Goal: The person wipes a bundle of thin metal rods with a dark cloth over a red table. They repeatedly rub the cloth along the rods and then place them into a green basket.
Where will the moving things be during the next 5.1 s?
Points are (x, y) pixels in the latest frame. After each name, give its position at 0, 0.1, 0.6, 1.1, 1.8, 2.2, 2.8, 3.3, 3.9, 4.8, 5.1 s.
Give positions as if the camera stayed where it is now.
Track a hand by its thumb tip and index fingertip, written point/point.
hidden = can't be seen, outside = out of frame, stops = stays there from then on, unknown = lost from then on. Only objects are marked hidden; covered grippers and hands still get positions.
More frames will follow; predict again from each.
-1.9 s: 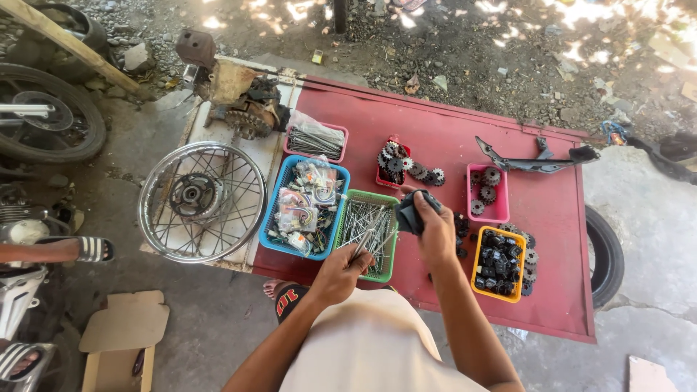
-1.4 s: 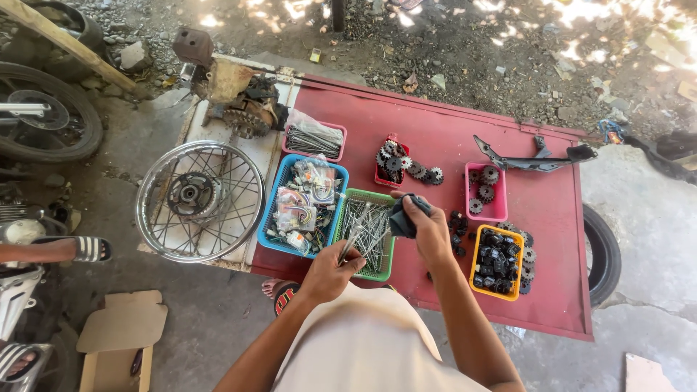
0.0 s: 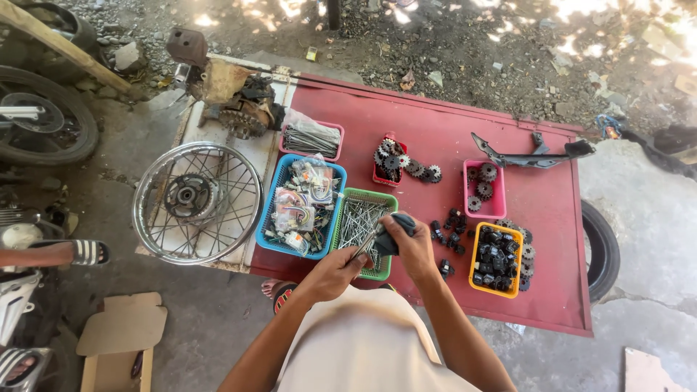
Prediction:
dark cloth: (392, 234) (403, 227) (412, 213) (364, 244) (392, 216) (384, 226) (382, 232) (372, 247) (389, 244) (370, 253) (381, 264)
bundle of thin metal rods: (363, 247) (364, 244) (349, 242) (353, 236) (352, 239) (350, 242) (351, 242) (353, 243) (361, 244) (357, 248) (336, 244)
left hand: (364, 255)/(360, 275) (361, 254)/(360, 275) (356, 245)/(362, 259) (365, 250)/(368, 254) (363, 260)/(363, 256) (365, 263)/(361, 262) (364, 265)/(361, 262) (366, 262)/(365, 261) (376, 271)/(372, 267) (366, 259)/(366, 264) (336, 249)/(348, 259)
right hand: (385, 216)/(382, 222) (402, 208)/(396, 213) (429, 188)/(417, 194) (367, 230)/(362, 237) (398, 196)/(391, 206) (384, 204)/(376, 216) (380, 209)/(376, 219) (375, 230)/(374, 239) (388, 226)/(386, 235) (372, 240)/(375, 247) (388, 250)/(384, 255)

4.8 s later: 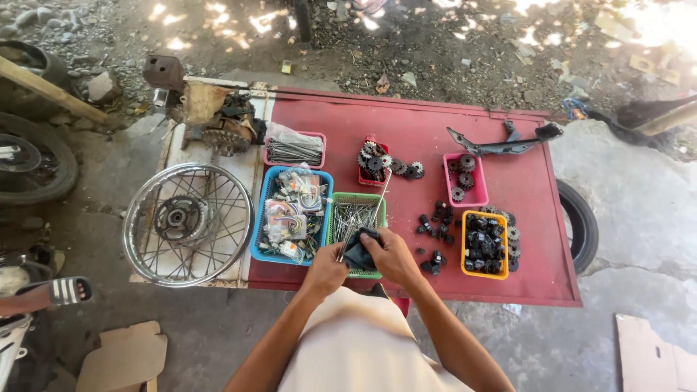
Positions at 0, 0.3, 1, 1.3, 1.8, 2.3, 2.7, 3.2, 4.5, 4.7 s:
dark cloth: (360, 249) (373, 259) (367, 263) (374, 265) (430, 258) (434, 252) (421, 227) (407, 244) (424, 259) (433, 251)
bundle of thin metal rods: (347, 246) (327, 244) (343, 261) (355, 265) (409, 265) (409, 263) (385, 255) (359, 254) (407, 254) (407, 260)
left hand: (358, 256)/(358, 261) (327, 249)/(340, 258) (343, 268)/(347, 282) (357, 271)/(359, 288) (422, 279)/(423, 287) (428, 286)/(424, 284) (394, 279)/(396, 282) (364, 279)/(364, 281) (424, 281)/(425, 272) (420, 285)/(422, 283)
right hand: (361, 237)/(364, 243) (378, 245)/(374, 250) (372, 247)/(368, 249) (377, 244)/(372, 249) (428, 252)/(423, 258) (436, 248)/(423, 250) (425, 221)/(409, 224) (410, 241)/(398, 236) (426, 256)/(419, 258) (432, 241)/(424, 236)

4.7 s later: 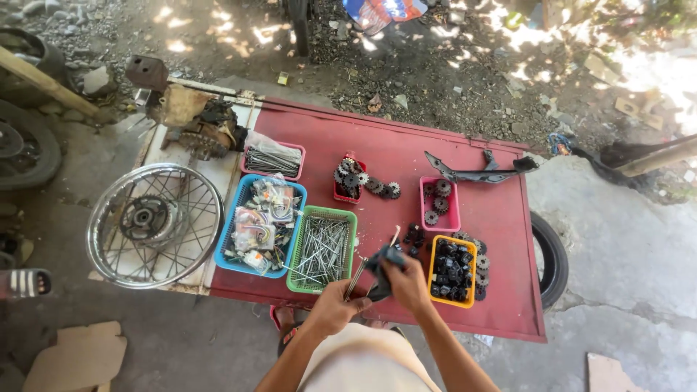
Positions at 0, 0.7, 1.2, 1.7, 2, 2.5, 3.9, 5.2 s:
dark cloth: (383, 271) (318, 278) (360, 276) (405, 269) (364, 264) (356, 255) (381, 262) (357, 267)
bundle of thin metal rods: (356, 279) (301, 272) (343, 270) (364, 275) (342, 261) (316, 265) (340, 263) (336, 260)
left hand: (366, 305)/(369, 303) (300, 277)/(306, 289) (342, 278)/(343, 295) (363, 288)/(371, 299) (356, 272)/(358, 276) (324, 285)/(326, 283) (346, 284)/(348, 286) (351, 278)/(350, 279)
right hand: (382, 262)/(376, 256) (313, 267)/(315, 268) (362, 263)/(357, 266) (414, 252)/(409, 258) (370, 262)/(354, 258) (363, 248)/(353, 253) (404, 253)/(392, 246) (353, 266)/(350, 262)

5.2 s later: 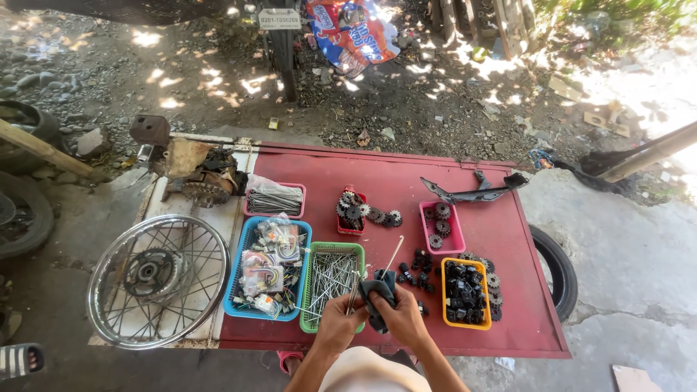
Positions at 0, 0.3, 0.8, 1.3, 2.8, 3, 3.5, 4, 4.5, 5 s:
dark cloth: (377, 298) (410, 273) (395, 277) (399, 273) (398, 281) (385, 291) (380, 291) (368, 287) (389, 272) (379, 287)
bundle of thin metal rods: (355, 293) (355, 298) (358, 295) (362, 298) (369, 290) (367, 284) (356, 287) (329, 267) (360, 285) (354, 287)
left hand: (372, 310)/(371, 311) (370, 320)/(369, 318) (375, 317)/(378, 314) (374, 317)/(376, 320) (382, 312)/(382, 316) (378, 303)/(385, 303) (372, 298)/(373, 300) (330, 279)/(345, 285) (360, 291)/(373, 297) (369, 305)/(370, 306)
right hand: (374, 297)/(369, 294) (410, 265)/(403, 268) (392, 271)/(393, 259) (402, 263)/(395, 260) (409, 267)/(399, 265) (387, 282)/(379, 278) (378, 283)/(372, 280) (363, 275)/(363, 285) (391, 254)/(383, 260) (376, 274)/(371, 276)

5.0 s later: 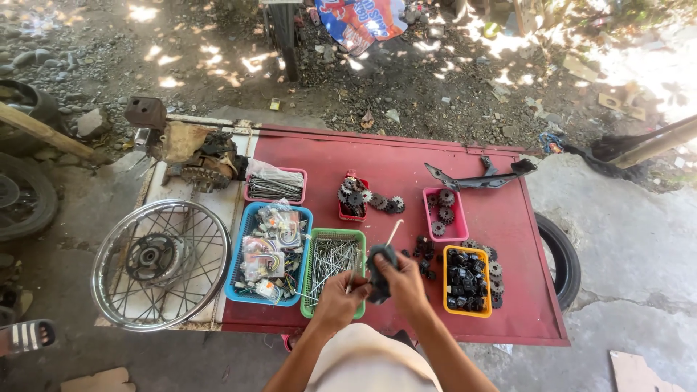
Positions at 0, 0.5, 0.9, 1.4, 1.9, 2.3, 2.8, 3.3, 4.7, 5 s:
dark cloth: (379, 272) (375, 281) (386, 267) (397, 265) (400, 260) (380, 271) (373, 270) (385, 272) (404, 253) (388, 270)
bundle of thin metal rods: (354, 272) (352, 266) (353, 270) (359, 277) (359, 278) (350, 277) (353, 265) (357, 270) (369, 275) (362, 272)
left hand: (369, 290)/(370, 291) (367, 284)/(367, 282) (371, 290)/(368, 290) (376, 293)/(372, 296) (370, 290)/(373, 294) (347, 271)/(361, 273) (354, 266)/(365, 285) (359, 275)/(372, 285) (370, 291)/(373, 297) (372, 287)/(369, 288)
right hand: (377, 260)/(372, 262) (373, 267)/(365, 267) (389, 252)/(380, 258) (402, 247)/(392, 248) (398, 243)/(390, 245) (376, 258)/(370, 259) (361, 256)/(365, 265) (376, 261)/(374, 265) (407, 240)/(400, 240) (389, 259)/(383, 258)

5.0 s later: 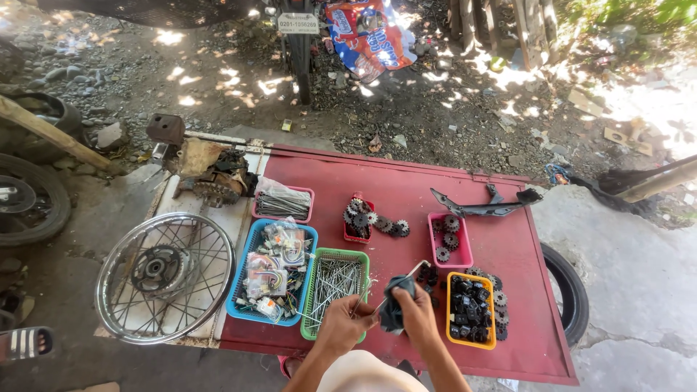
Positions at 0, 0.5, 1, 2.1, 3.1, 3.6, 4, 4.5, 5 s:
dark cloth: (394, 303) (412, 289) (399, 310) (370, 336) (432, 321) (360, 319) (351, 334) (389, 340) (419, 349)
bundle of thin metal rods: (367, 303) (374, 305) (378, 313) (351, 311) (389, 340) (318, 308) (337, 329) (374, 337) (397, 358)
left hand: (377, 320)/(374, 320) (380, 323)/(382, 326) (385, 331)/(390, 326) (360, 345)/(354, 341) (406, 360)/(407, 362) (313, 311)/(327, 320) (340, 335)/(334, 353) (374, 335)/(377, 355) (400, 360)/(411, 371)
right hand: (396, 291)/(389, 289) (414, 278)/(407, 260) (396, 298)/(390, 302) (369, 326)/(365, 324) (431, 301)/(426, 304) (355, 308)/(355, 310) (349, 319)/(347, 319) (390, 323)/(383, 326) (413, 337)/(410, 341)

